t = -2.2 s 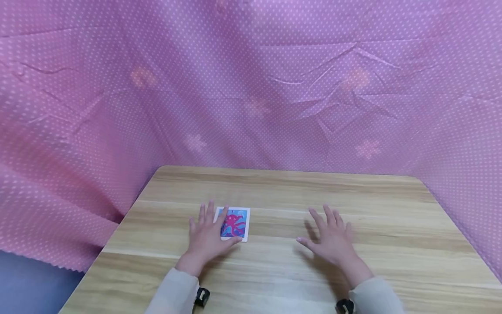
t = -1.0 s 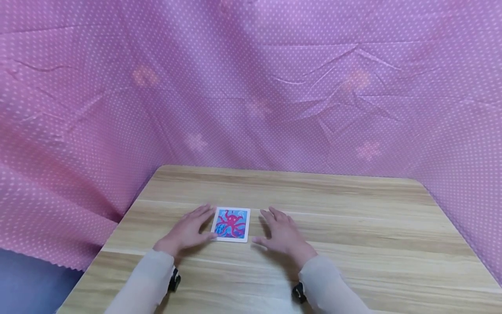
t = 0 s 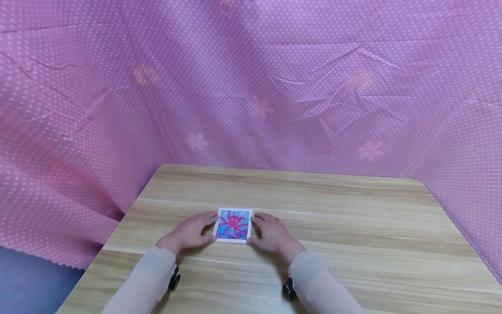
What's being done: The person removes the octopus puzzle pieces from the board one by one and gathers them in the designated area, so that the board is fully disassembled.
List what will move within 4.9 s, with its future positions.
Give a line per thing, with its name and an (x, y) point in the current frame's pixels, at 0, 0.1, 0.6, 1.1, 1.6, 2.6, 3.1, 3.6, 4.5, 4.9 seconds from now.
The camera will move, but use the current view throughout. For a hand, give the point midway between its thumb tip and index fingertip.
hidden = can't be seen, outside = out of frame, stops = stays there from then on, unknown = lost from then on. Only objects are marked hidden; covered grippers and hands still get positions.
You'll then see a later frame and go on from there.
white octopus puzzle board: (233, 225) (234, 226) (242, 231) (256, 236) (273, 245) (284, 252) stops
light blue corner puzzle piece: (224, 215) (226, 216) (233, 220) (247, 225) (263, 233) (274, 239) stops
light blue edge puzzle piece: (235, 215) (236, 216) (243, 221) (257, 226) (273, 233) (285, 240) stops
light blue corner puzzle piece: (244, 216) (245, 217) (253, 221) (267, 227) (284, 235) (296, 242) (296, 242) hidden hidden hidden
blue and pink edge puzzle piece: (224, 225) (224, 225) (232, 230) (246, 236) (262, 244) (273, 251) stops
pink octopus body puzzle piece: (234, 225) (235, 225) (242, 230) (256, 236) (273, 244) (285, 252) (285, 253) hidden hidden hidden
blue and pink edge puzzle piece: (243, 226) (245, 226) (252, 231) (267, 237) (284, 245) (297, 254) (297, 254) hidden hidden hidden
left hand: (215, 226) (216, 227) (224, 232) (236, 239) (253, 247) (264, 254) (264, 255) (267, 261) stops
right hand: (246, 228) (247, 229) (255, 234) (269, 240) (287, 249) (299, 257) (298, 252) (276, 240) (268, 239) (268, 242)

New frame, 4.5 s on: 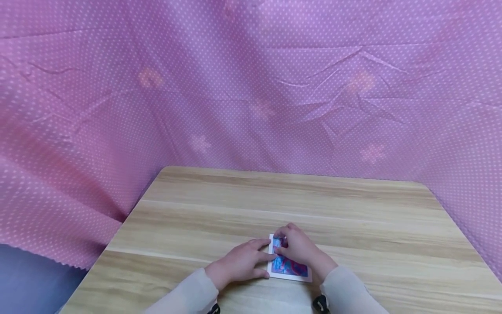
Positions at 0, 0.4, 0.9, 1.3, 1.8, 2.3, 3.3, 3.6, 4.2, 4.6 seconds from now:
light blue corner puzzle piece: (278, 243) (278, 243) (277, 243) (277, 243) (279, 242) (300, 235) (317, 240) (317, 239) hidden hidden
left hand: (270, 265) (270, 266) (270, 266) (270, 266) (271, 266) (270, 266) (270, 266) (271, 265) (277, 263) (282, 266)
right hand: (271, 243) (271, 246) (271, 244) (270, 243) (274, 238) (298, 232) (315, 235) (314, 233) (297, 233) (284, 238)

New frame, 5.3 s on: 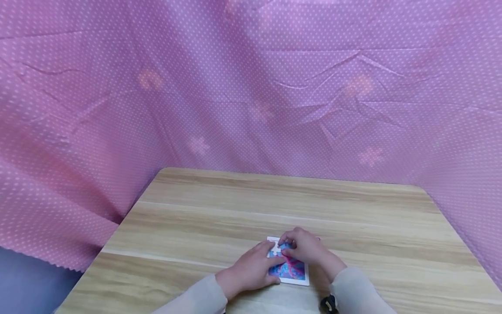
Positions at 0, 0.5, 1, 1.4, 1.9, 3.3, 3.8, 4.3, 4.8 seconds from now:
light blue edge puzzle piece: (285, 247) (287, 245) (286, 243) (296, 237) (322, 240) hidden hidden (334, 241) (334, 241)
right hand: (277, 248) (278, 247) (282, 239) (294, 232) (318, 235) (312, 236) (292, 244) (291, 249) (294, 242)

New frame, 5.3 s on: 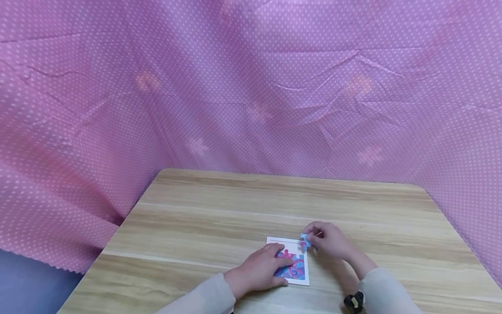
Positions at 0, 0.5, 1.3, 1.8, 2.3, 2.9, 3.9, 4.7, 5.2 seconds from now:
light blue corner puzzle piece: (304, 242) (333, 236) (350, 246) stops
blue and pink edge puzzle piece: (275, 256) (275, 256) (275, 256) (275, 256) (275, 256) (275, 256) (275, 258) (303, 261) (320, 261)
left hand: (288, 272) (289, 269) (288, 271) (287, 270) (283, 269) (268, 273) unknown
right hand: (302, 236) (327, 230) (346, 241) (344, 238) (316, 236) (280, 243) (274, 253) (304, 255) (320, 257)

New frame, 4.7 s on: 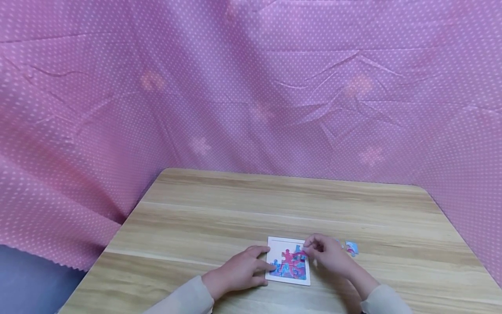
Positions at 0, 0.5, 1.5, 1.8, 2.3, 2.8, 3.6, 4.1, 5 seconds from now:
blue and pink edge puzzle piece: (300, 254) (317, 256) (313, 251) stops
pink octopus body puzzle piece: (288, 258) (288, 258) (288, 258) (288, 258) (288, 258) (284, 252) (326, 254) (331, 256) hidden
right hand: (301, 249) (316, 252) (305, 244) (292, 241) (283, 242) (281, 242) (322, 245) (328, 250) (301, 240)

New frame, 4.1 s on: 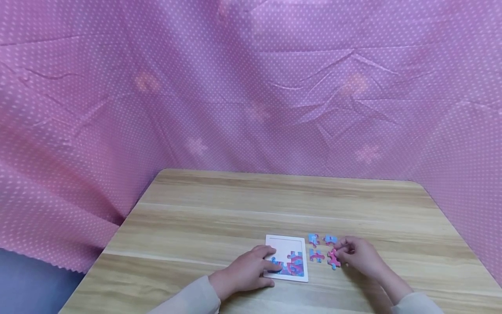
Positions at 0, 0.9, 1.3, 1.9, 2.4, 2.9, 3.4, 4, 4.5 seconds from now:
blue and pink edge puzzle piece: (296, 258) (296, 258) (296, 258) (297, 256) (307, 246) (333, 248) (350, 259) (351, 262) hidden
right hand: (332, 253) (304, 245) (296, 249) (295, 251) (305, 241) (330, 245) (346, 256) (350, 257) (333, 253)

